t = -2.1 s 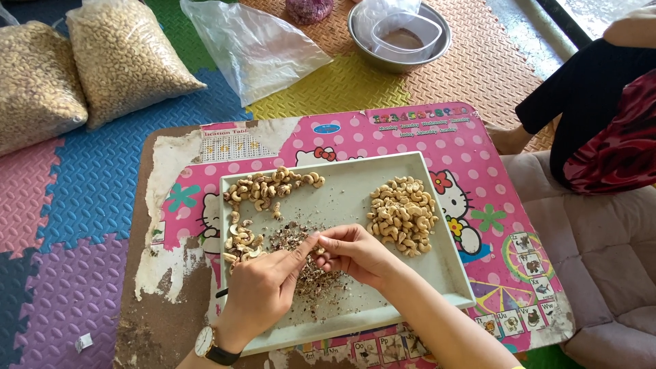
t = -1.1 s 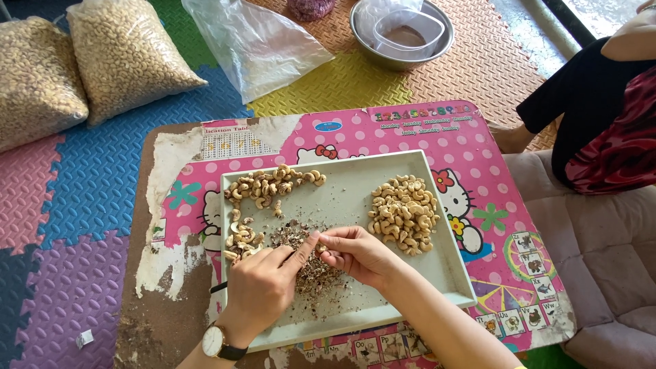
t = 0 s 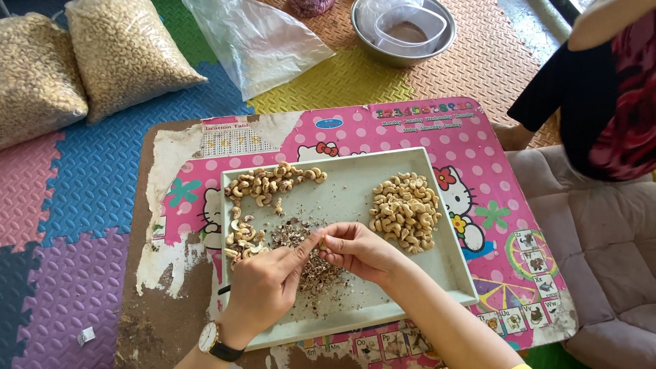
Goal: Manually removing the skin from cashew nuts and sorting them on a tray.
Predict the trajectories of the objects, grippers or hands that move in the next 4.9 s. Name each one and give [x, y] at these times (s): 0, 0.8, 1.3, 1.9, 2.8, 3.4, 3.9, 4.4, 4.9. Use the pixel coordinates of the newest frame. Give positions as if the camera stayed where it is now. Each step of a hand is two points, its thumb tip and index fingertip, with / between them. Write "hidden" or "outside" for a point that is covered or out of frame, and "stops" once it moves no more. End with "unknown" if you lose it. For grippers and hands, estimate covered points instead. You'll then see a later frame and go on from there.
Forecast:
small black-handled knife: [271, 268] [276, 269] [270, 266] [251, 260] [222, 257] [248, 268] [253, 266] stops
cashew nut: hidden hidden hidden hidden [273, 210] [304, 228] stops
left hand: [297, 263]/[318, 231] [301, 266]/[323, 231] [294, 262]/[318, 234] [286, 247]/[292, 217] [256, 241]/[260, 210] [283, 256]/[293, 225] stops
right hand: [330, 241]/[321, 236] [330, 243]/[322, 237] [331, 240]/[322, 240] [336, 237]/[324, 222] [285, 212]/[277, 210] [312, 230]/[304, 223] stops

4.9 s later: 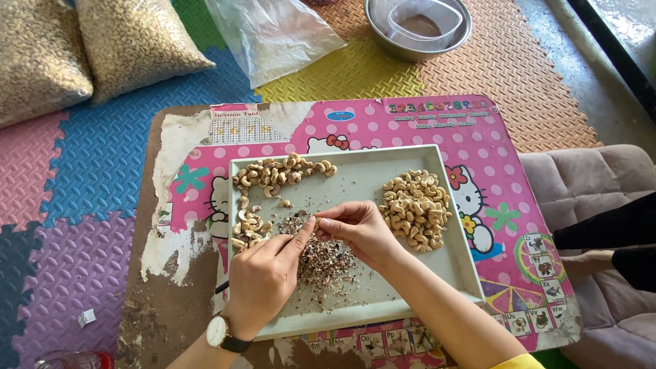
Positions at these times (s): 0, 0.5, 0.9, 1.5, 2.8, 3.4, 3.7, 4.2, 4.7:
right hand: [326, 225]/[319, 217] [324, 222]/[316, 215] [322, 224]/[313, 212] [321, 231]/[313, 218] stops

